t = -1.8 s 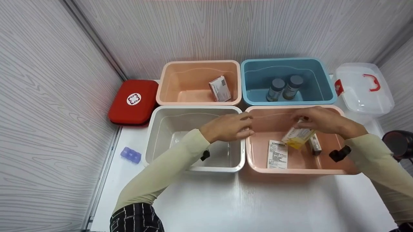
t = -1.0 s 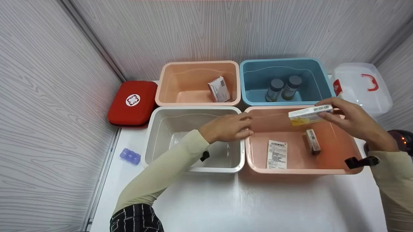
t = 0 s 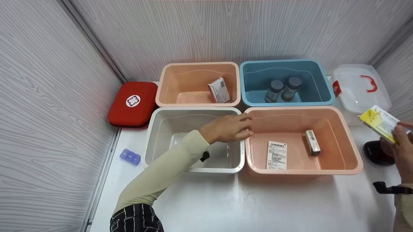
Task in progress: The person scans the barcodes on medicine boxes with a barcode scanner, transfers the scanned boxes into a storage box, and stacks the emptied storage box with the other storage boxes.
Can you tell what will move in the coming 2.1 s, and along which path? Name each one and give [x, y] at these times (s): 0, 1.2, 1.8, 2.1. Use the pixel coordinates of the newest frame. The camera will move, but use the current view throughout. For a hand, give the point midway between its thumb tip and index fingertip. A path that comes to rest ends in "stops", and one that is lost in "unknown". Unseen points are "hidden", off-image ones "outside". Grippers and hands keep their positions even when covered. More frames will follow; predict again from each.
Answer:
yellow and white medicine box: [383, 124] [372, 124] [362, 74] hidden
right hand: [392, 121] [375, 124] [369, 75] unknown

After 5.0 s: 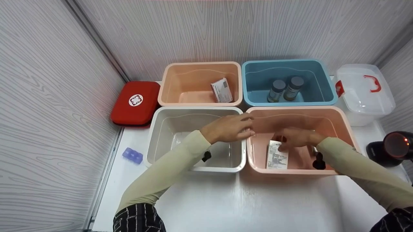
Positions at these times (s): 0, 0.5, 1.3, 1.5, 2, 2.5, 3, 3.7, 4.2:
flat white medicine box with printed text: [277, 155] [285, 127] [327, 105] [357, 99] [380, 112] [369, 127] [369, 132] [380, 105] hidden
right hand: [271, 143] [277, 122] [338, 99] [369, 97] [388, 115] [374, 130] [374, 136] [388, 109] unknown

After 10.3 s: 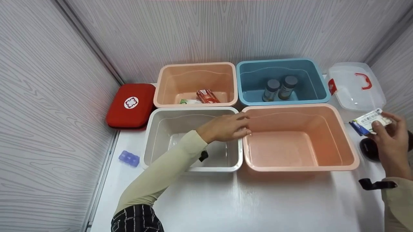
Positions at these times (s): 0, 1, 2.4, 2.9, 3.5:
small blue and white medicine box: [370, 122] [371, 127] [263, 73] [228, 79] [218, 93]
right hand: [374, 114] [375, 122] [264, 64] [227, 70] unknown

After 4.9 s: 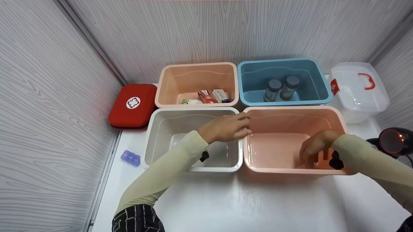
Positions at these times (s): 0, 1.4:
large pink plastic storage box: [301, 140] [310, 134]
left hand: [248, 128] [251, 115]
right hand: [295, 155] [358, 131]

